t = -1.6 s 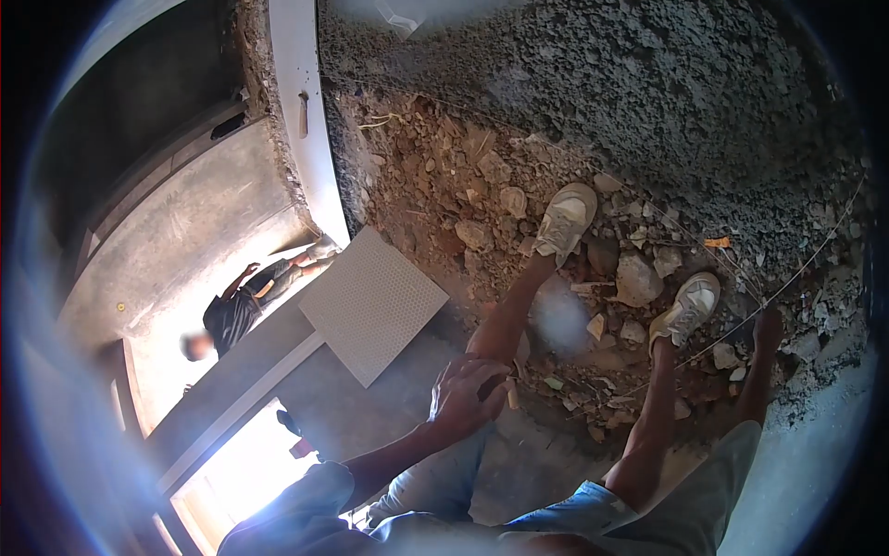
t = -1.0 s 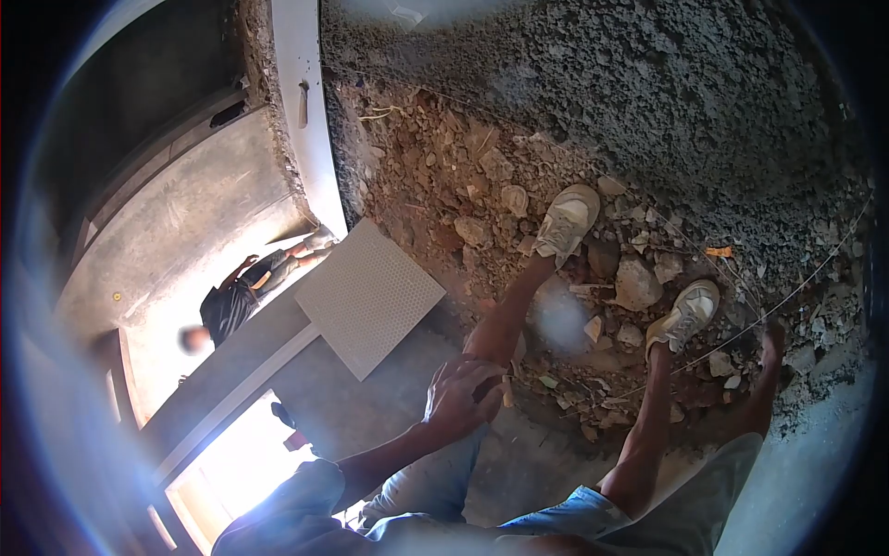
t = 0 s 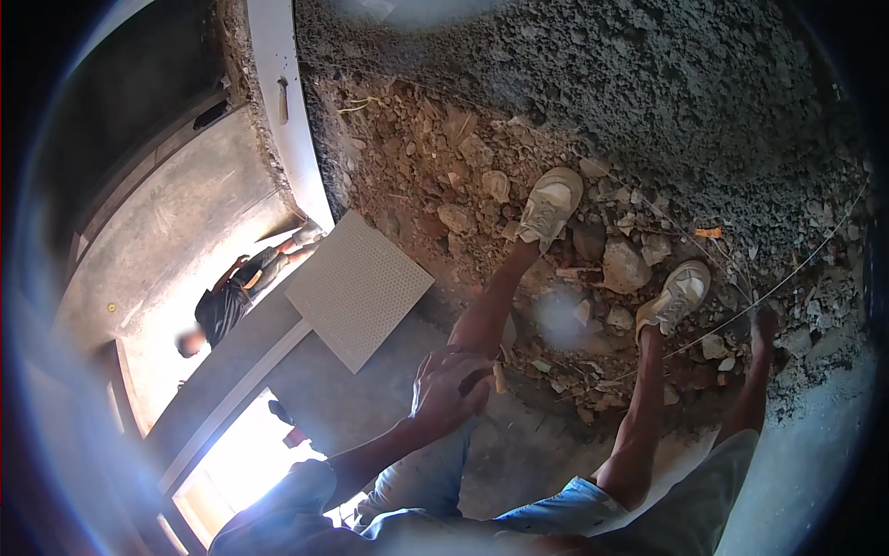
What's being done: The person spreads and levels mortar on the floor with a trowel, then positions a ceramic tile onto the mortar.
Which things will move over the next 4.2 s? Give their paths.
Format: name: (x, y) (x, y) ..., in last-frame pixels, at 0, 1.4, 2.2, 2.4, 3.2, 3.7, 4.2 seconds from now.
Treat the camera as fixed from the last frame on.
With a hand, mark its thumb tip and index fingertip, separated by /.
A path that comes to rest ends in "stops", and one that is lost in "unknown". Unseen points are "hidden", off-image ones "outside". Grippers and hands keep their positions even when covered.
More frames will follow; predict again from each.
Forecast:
left hand: (488, 384)/(487, 365) (449, 367)/(451, 354) (373, 460)/(388, 445) (387, 440)/(414, 443) (241, 343)/(261, 337) (255, 239)/(262, 234) (278, 114)/(268, 108)
right hand: (759, 309)/(760, 308) (726, 296)/(733, 280) outside/(587, 541) (502, 552)/(538, 530) (215, 293)/(235, 270) (168, 189)/(177, 174) (249, 83)/(251, 74)

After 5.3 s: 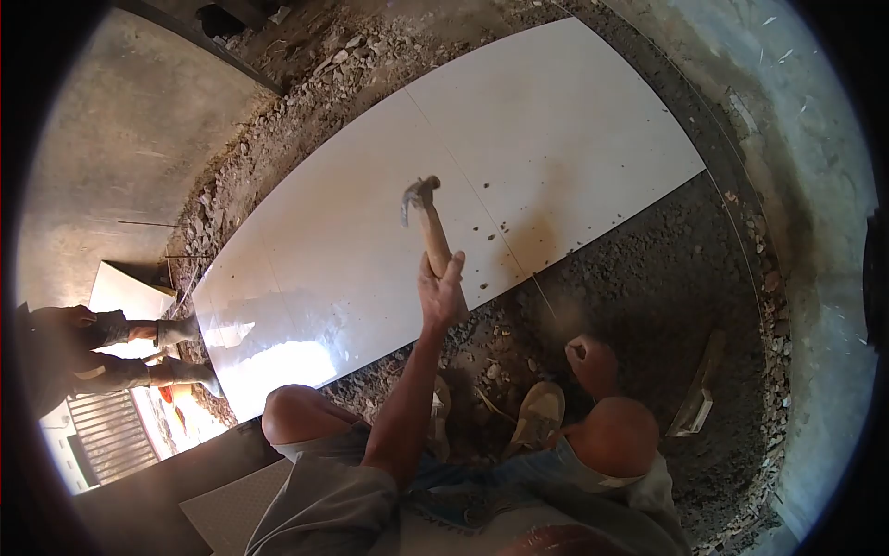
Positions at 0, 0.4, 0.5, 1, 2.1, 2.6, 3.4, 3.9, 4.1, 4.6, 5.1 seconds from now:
claw hammer with wooden handle: (432, 229) (549, 302) (577, 330) (617, 237) (545, 230) (549, 239) (490, 259) (521, 242) (625, 246) (663, 457) hidden
left hand: (460, 254)/(451, 256) (539, 327)/(531, 306) (559, 352)/(556, 329) (512, 284)/(519, 256) (511, 289)/(517, 258) (513, 287)/(516, 254) (473, 309)/(444, 266) (511, 317)/(497, 277) (548, 316)/(546, 277) (484, 260)/(501, 234) (478, 254)/(496, 228)
right hand: (568, 350)/(572, 346) (593, 321)/(620, 271) (604, 327)/(627, 267) (620, 250)/(629, 216) (540, 227)/(534, 198) (549, 241)/(550, 208) (487, 258)/(477, 228) (529, 243)/(529, 206) (662, 258)/(686, 232) (671, 503)/(672, 496) (498, 518)/(505, 519)

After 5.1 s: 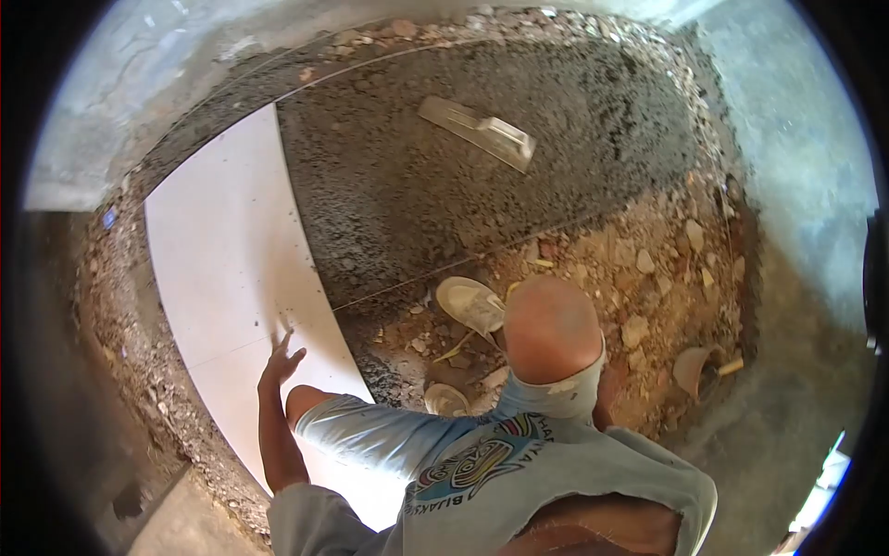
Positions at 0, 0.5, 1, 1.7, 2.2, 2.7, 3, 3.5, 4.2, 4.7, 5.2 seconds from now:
rectangular mortar trowel: (478, 132) (470, 133) (342, 143) (442, 113) (433, 156) (592, 149) (582, 126) (368, 188) (369, 181) (335, 124) (326, 122)
left hand: (305, 351)/(290, 328) (341, 357)/(309, 345) (344, 364)/(313, 354) (339, 362)/(311, 352) (310, 363)/(284, 356) (283, 451)/(281, 441) (330, 471)/(320, 467) (311, 467)/(288, 458) (321, 493)/(311, 478) (325, 506)/(319, 493) (315, 490)/(310, 479)
right hand: (575, 359)/(582, 349) (491, 139)/(492, 116) (351, 137)/(347, 126) (459, 109)/(455, 110) (467, 145)/(461, 143) (607, 153)/(612, 149) (581, 153)/(588, 138) (399, 205)/(381, 197) (401, 184)/(380, 185) (342, 119)/(334, 113) (320, 106)/(320, 108)

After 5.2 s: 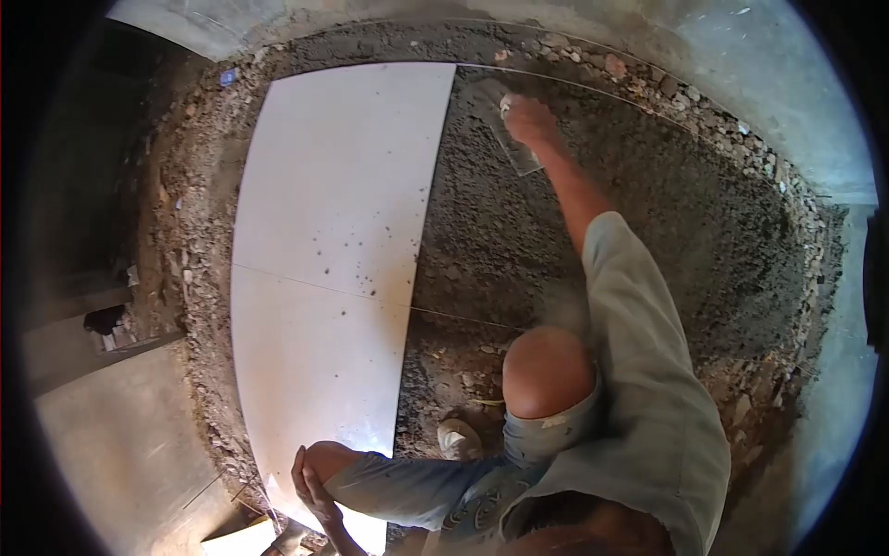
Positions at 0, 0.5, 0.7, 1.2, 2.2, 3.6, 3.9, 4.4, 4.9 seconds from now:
rectangular mortar trowel: (508, 124) (513, 119) (607, 131) (646, 164) (555, 132) (494, 291) (502, 275) (517, 295) (735, 309)
left hand: (304, 470)/(302, 453) (306, 482)/(303, 464) (307, 483)/(303, 464) (283, 422)/(310, 416) (288, 421)/(320, 417) (292, 441)/(322, 435) (294, 440)/(325, 434) (294, 408)/(322, 405) (296, 371)/(310, 370)
right hand: (513, 106)/(510, 106) (519, 109)/(518, 105) (617, 135)/(617, 129) (654, 170)/(657, 158) (558, 125)/(563, 120) (513, 290)/(509, 278) (514, 274)/(512, 264) (531, 306)/(529, 294) (745, 315)/(742, 324)

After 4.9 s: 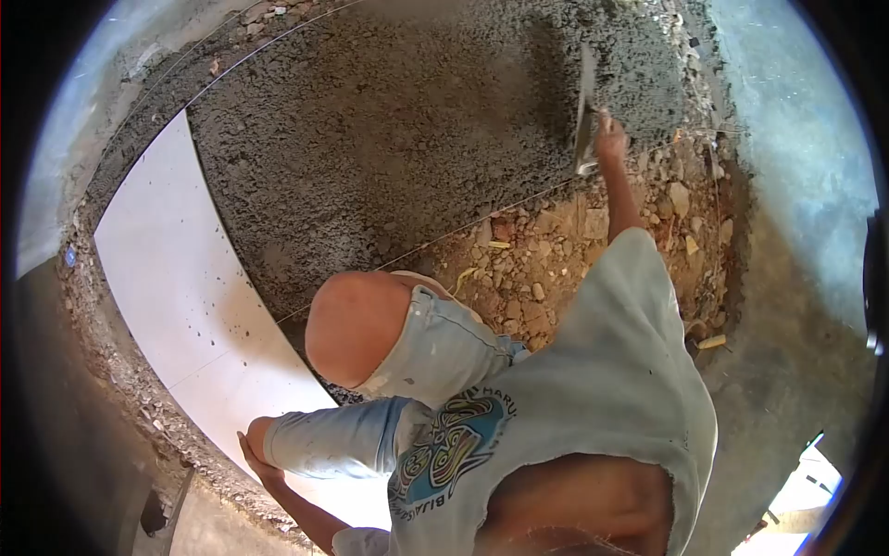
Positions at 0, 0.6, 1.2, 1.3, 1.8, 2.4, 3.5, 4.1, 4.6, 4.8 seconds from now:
rectangular mortar trowel: (586, 111) (626, 98) (454, 92) (484, 84) (355, 164) (355, 189) (238, 98) (240, 111) (259, 127) (349, 85)
left hand: (235, 437)/(252, 426) (237, 443)/(253, 434) (238, 442)/(255, 431) (242, 448)/(258, 437) (265, 478)/(282, 465) (280, 498)/(295, 481) (283, 502)/(299, 486) (286, 506)/(301, 489) (279, 493)/(297, 479) (281, 488)/(297, 472)
right hand: (601, 111)/(609, 121) (627, 107)/(642, 110) (469, 122)/(490, 106) (483, 114)/(508, 102) (353, 199)/(365, 179) (391, 198)/(375, 180) (261, 116)/(257, 99) (255, 122)/(254, 104) (255, 148)/(266, 124) (324, 101)/(344, 88)

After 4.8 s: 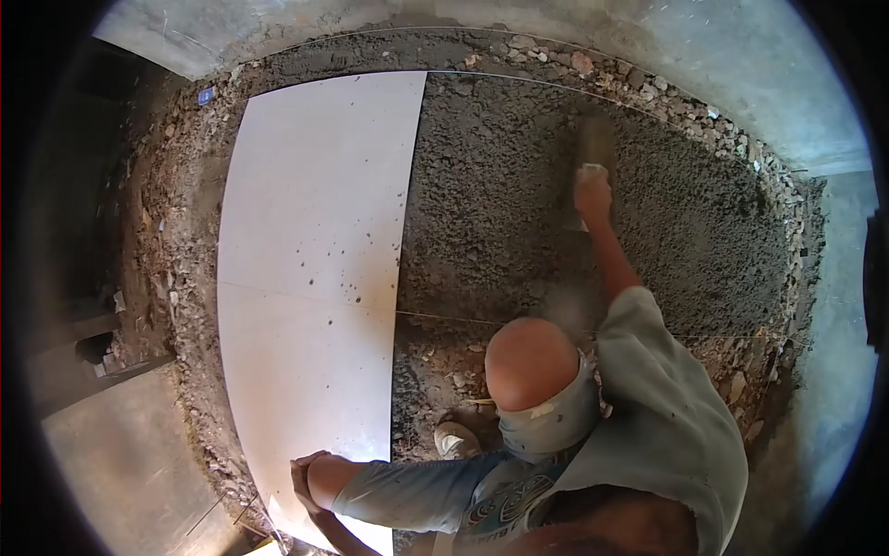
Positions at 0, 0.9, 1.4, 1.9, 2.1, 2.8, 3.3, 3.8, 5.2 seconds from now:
rectangular mortar trowel: (593, 170) (534, 147) (763, 267) hidden hidden hidden hidden hidden hidden
square ceramic tile with textured back: (445, 554) (445, 554) (445, 554) (445, 554) (445, 554) (445, 554) (445, 554) outside (584, 547)
left hand: (297, 455)/(325, 452) (285, 430)/(312, 431) (286, 427)/(294, 427) (260, 347)/(253, 333) (230, 366)/(218, 345) outside outside outside outside
right hand: (570, 168)/(584, 167) (519, 149)/(536, 145) (758, 267)/(768, 272) (683, 398)/(685, 392) (615, 379)/(612, 369) (617, 435)/(622, 409) outside outside outside

